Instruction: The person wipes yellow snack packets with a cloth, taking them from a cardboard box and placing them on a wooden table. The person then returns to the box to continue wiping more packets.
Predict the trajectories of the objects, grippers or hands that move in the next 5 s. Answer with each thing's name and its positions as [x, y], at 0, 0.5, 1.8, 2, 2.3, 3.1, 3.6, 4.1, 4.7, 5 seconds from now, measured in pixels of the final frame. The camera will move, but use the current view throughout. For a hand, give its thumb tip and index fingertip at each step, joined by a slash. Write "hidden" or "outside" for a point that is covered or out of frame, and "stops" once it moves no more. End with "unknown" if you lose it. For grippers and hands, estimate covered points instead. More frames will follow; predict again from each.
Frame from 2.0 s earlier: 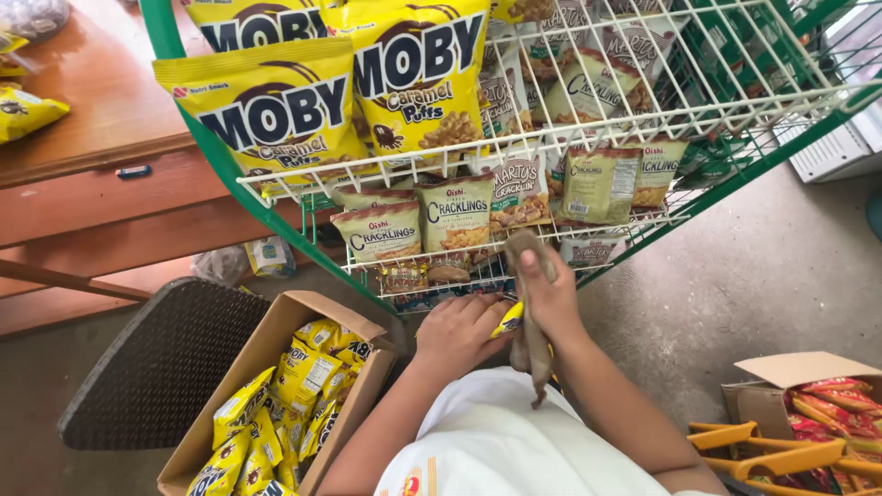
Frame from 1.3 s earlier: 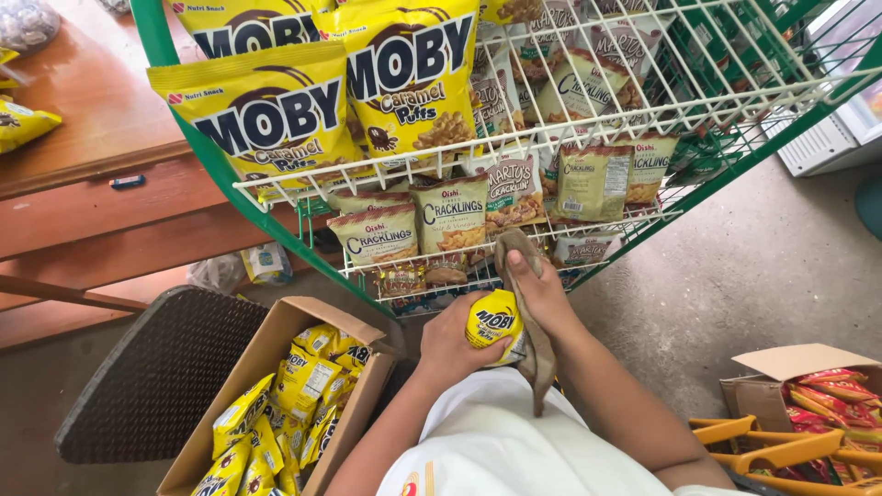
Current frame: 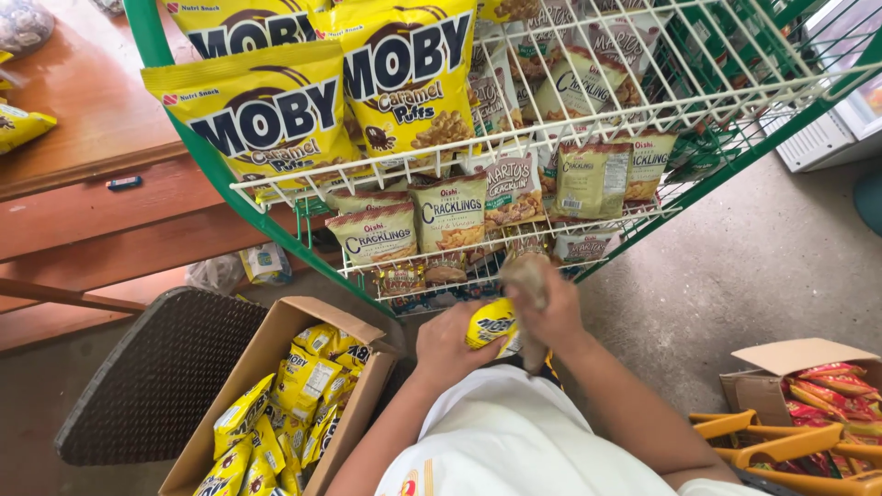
yellow Moby snack packet: [492, 325] [486, 307] [452, 307] [491, 341] [449, 311] [453, 313] [451, 317] [426, 290] [458, 329] [461, 337]
brown wiping cloth: [525, 300] [542, 315] [508, 316] [542, 291] [513, 339] [504, 307] [511, 304] [452, 347] [479, 328] [488, 302]
left hand: [504, 339]/[486, 305] [493, 311]/[457, 284] [451, 310]/[433, 303] [484, 333]/[472, 327] [435, 301]/[428, 299] [459, 306]/[438, 300] [444, 311]/[429, 301] [404, 321]/[402, 259] [427, 321]/[466, 311] [425, 320]/[477, 307]
right hand: [503, 295]/[524, 263] [539, 317]/[550, 281] [495, 305]/[492, 268] [548, 260]/[519, 231] [498, 318]/[486, 295] [491, 299]/[505, 247] [474, 305]/[480, 279] [434, 365]/[446, 303] [475, 327]/[491, 264] [477, 276]/[459, 268]

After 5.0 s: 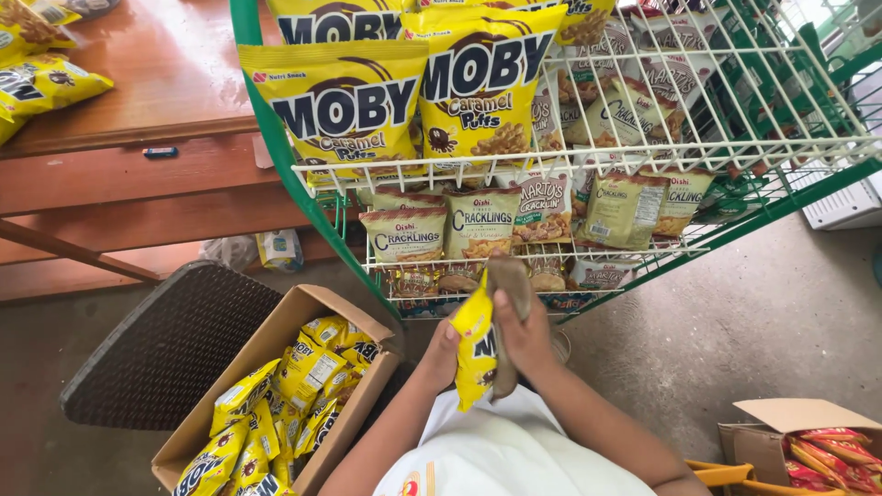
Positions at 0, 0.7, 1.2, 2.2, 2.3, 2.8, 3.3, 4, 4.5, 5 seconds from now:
yellow Moby snack packet: [475, 342] [443, 313] [446, 301] [459, 307] [442, 289] [448, 287] [465, 282] [468, 281] [446, 299] [444, 298]
brown wiping cloth: [507, 310] [499, 319] [472, 328] [490, 316] [500, 290] [480, 313] [522, 291] [517, 295] [477, 318] [503, 293]
left hand: [442, 321]/[494, 314] [392, 291]/[427, 274] [399, 272]/[446, 272] [419, 289]/[458, 274] [414, 277]/[464, 262] [423, 291]/[500, 267] [422, 270]/[455, 259] [425, 264]/[464, 248] [400, 281]/[445, 270] [387, 303]/[413, 275]
right hand: [500, 283]/[481, 273] [484, 319]/[475, 346] [463, 348]/[464, 295] [493, 325]/[481, 274] [461, 368]/[444, 324] [448, 374]/[435, 338] [478, 351]/[475, 319] [494, 319]/[507, 278] [477, 336]/[469, 292] [484, 287]/[502, 268]

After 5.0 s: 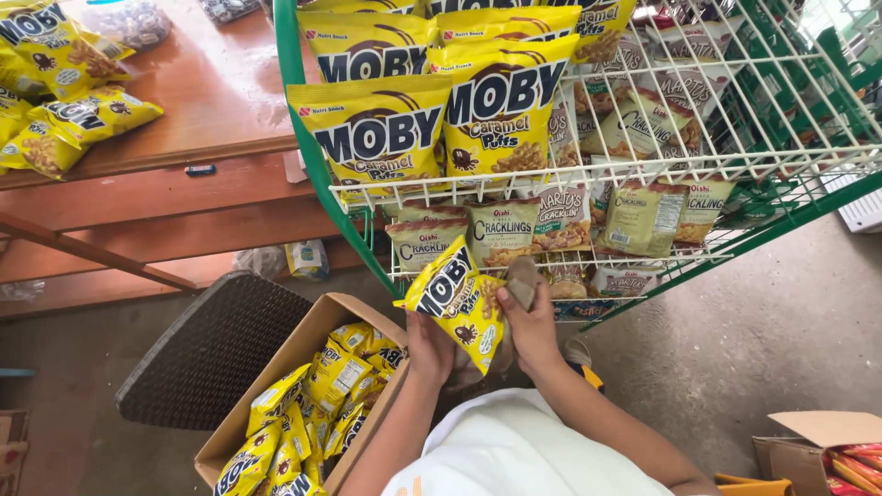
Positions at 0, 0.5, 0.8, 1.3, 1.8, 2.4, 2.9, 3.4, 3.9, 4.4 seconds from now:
yellow Moby snack packet: [459, 302] [446, 302] [446, 305] [473, 299] [486, 346] [503, 344] [493, 349] [492, 362] [494, 351] [492, 361]
brown wiping cloth: [517, 296] [494, 315] [492, 325] [486, 349] [514, 314] [539, 290] [529, 292] [516, 291] [531, 285] [589, 311]
left hand: [403, 307]/[429, 280] [402, 304]/[437, 285] [434, 308]/[449, 283] [419, 301]/[469, 281] [473, 306]/[506, 298] [477, 312]/[521, 300] [463, 311]/[505, 316] [481, 318]/[510, 326] [468, 335]/[514, 328] [468, 327]/[514, 317]
right hand: [498, 290]/[516, 271] [480, 371]/[463, 346] [457, 383]/[443, 362] [467, 374]/[465, 339] [509, 320]/[504, 292] [540, 294]/[537, 301] [533, 303]/[513, 298] [521, 307]/[509, 297] [533, 291]/[522, 278] [655, 325]/[753, 279]

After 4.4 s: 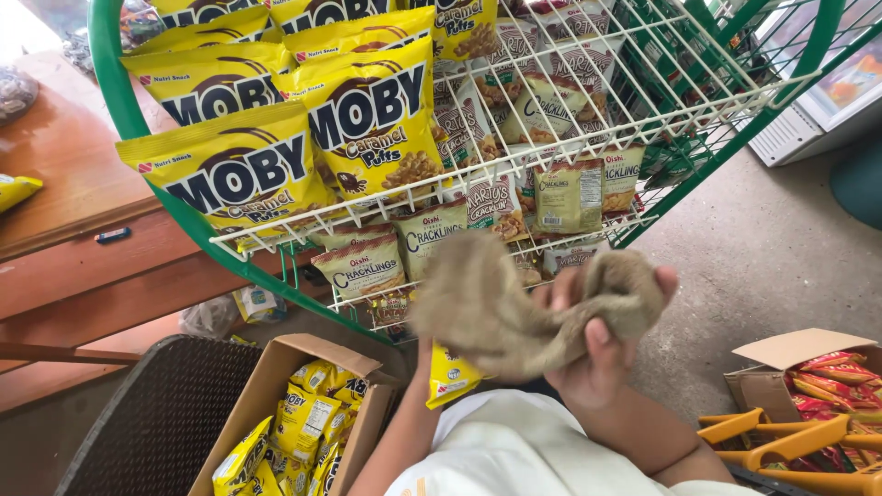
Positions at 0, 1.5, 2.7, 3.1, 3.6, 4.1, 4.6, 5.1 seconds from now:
yellow Moby snack packet: [452, 375] [455, 362] [433, 324] [445, 370] [456, 380] [456, 309] [436, 307] [455, 291]
brown wiping cloth: [531, 314] [481, 303] [452, 370] [482, 294] [464, 297] [423, 377] [424, 379] [442, 345]
left hand: [423, 345]/[470, 325] [418, 347]/[459, 303] [381, 326]/[425, 276] [409, 346]/[460, 320] [415, 358]/[473, 333] [460, 315]/[463, 286] [392, 281]/[432, 282] [432, 294]/[447, 297]
right hand: [592, 319]/[671, 263] [473, 311]/[475, 283] [437, 391]/[447, 356] [474, 289]/[479, 270] [456, 315]/[461, 278] [426, 415]/[414, 368] [420, 404]/[419, 380] [430, 363]/[438, 332]

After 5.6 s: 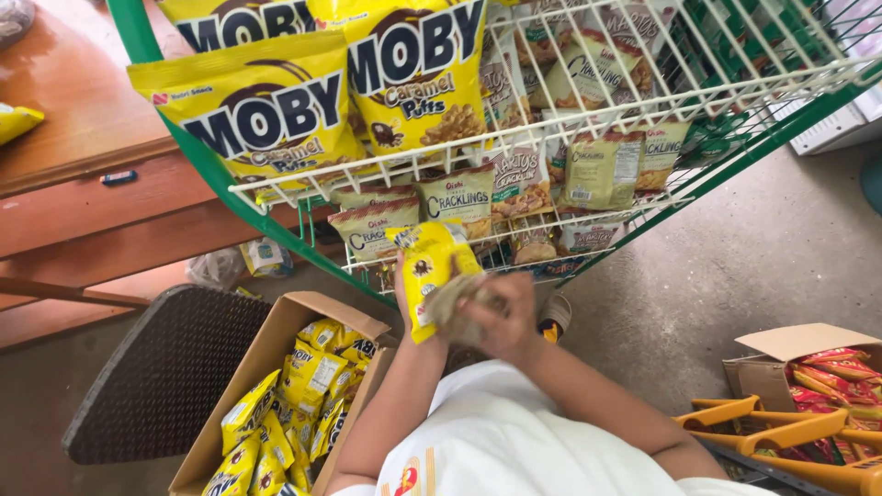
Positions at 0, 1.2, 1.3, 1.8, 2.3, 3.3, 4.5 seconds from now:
yellow Moby snack packet: [433, 273] [451, 300] [466, 307] [444, 282] [432, 284] [484, 340] [477, 326]
brown wiping cloth: [459, 309] [502, 282] [509, 278] [489, 291] [491, 287] [482, 273] [497, 251]
left hand: [403, 254]/[435, 245] [428, 281]/[449, 247] [438, 292]/[448, 248] [431, 284]/[424, 252] [400, 277]/[421, 273] [429, 281]/[463, 260] [421, 298]/[480, 270]
right hand: [452, 313]/[456, 305] [494, 275]/[508, 250] [499, 272]/[514, 250] [485, 289]/[500, 263] [485, 293]/[503, 264] [491, 271]/[498, 238] [489, 261]/[499, 246]

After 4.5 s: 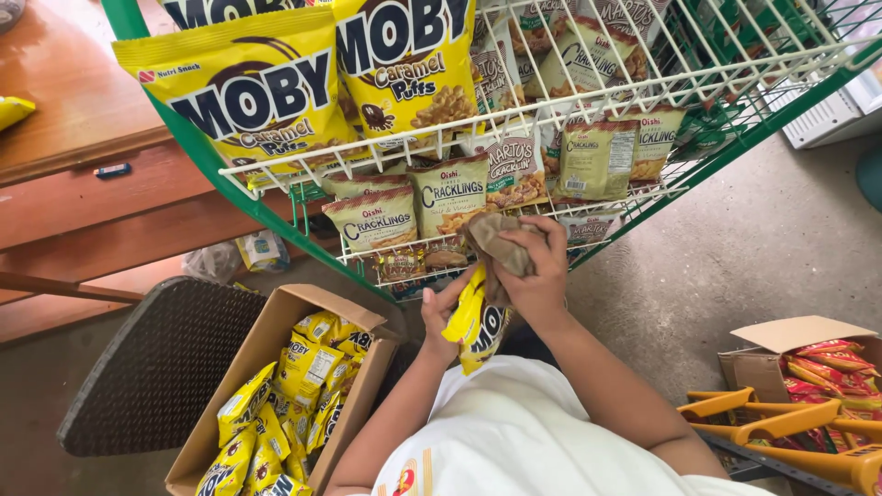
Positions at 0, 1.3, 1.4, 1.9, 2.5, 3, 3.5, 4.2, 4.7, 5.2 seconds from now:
yellow Moby snack packet: [477, 322] [453, 277] [435, 267] [456, 300] [452, 324] [388, 350] [411, 363] [486, 361] [542, 316] outside
brown wiping cloth: [498, 248] [436, 320] [451, 301] [505, 262] [480, 286] [473, 350] [474, 367] [484, 292] [492, 276] [493, 303]
left hand: [421, 294]/[480, 267] [394, 273]/[440, 257] [394, 275]/[429, 258] [397, 265]/[424, 260] [423, 259]/[440, 264] [325, 320]/[373, 306] [343, 402]/[378, 338] [472, 369]/[465, 341] [532, 328]/[516, 308] [517, 332]/[495, 305]
right hand: [489, 257]/[500, 243] [433, 346]/[435, 315] [443, 329]/[452, 299] [505, 269]/[520, 252] [480, 283]/[485, 260] [467, 362]/[449, 296] [465, 374]/[443, 337] [512, 308]/[496, 272] [619, 345]/[585, 273] outside

